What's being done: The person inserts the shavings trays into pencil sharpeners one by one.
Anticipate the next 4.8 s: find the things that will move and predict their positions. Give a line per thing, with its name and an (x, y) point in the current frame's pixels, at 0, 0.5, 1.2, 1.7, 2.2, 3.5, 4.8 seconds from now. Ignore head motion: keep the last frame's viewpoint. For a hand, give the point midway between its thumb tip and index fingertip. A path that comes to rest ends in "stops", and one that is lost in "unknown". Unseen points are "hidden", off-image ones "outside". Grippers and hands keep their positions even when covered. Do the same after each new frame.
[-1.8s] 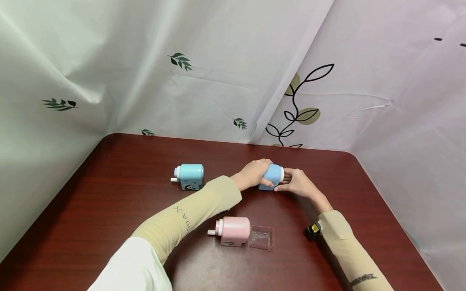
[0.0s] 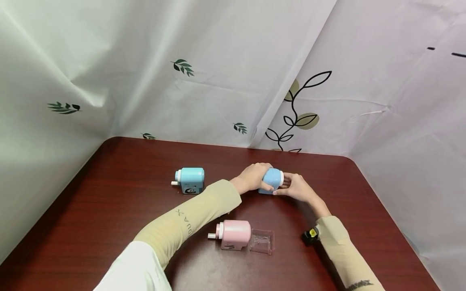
left hand: (271, 180) (272, 178) (269, 172) (260, 167) (254, 172) (240, 202) (240, 233)
right hand: (272, 186) (272, 186) (283, 186) (289, 187) (289, 189) (273, 215) (268, 246)

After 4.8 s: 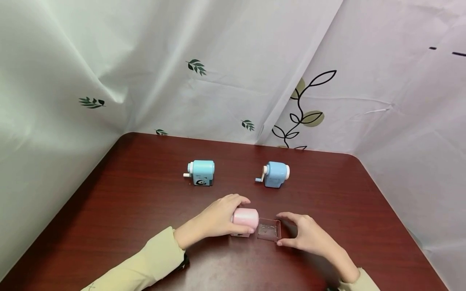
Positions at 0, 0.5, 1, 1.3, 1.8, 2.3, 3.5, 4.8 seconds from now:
clear pink shavings tray: (269, 230) (268, 229) (268, 229) (268, 229) (268, 229) (267, 229) (260, 229) (257, 229)
right hand: (275, 233) (273, 235) (272, 234) (272, 234) (273, 234) (272, 233) (262, 231) (254, 229)

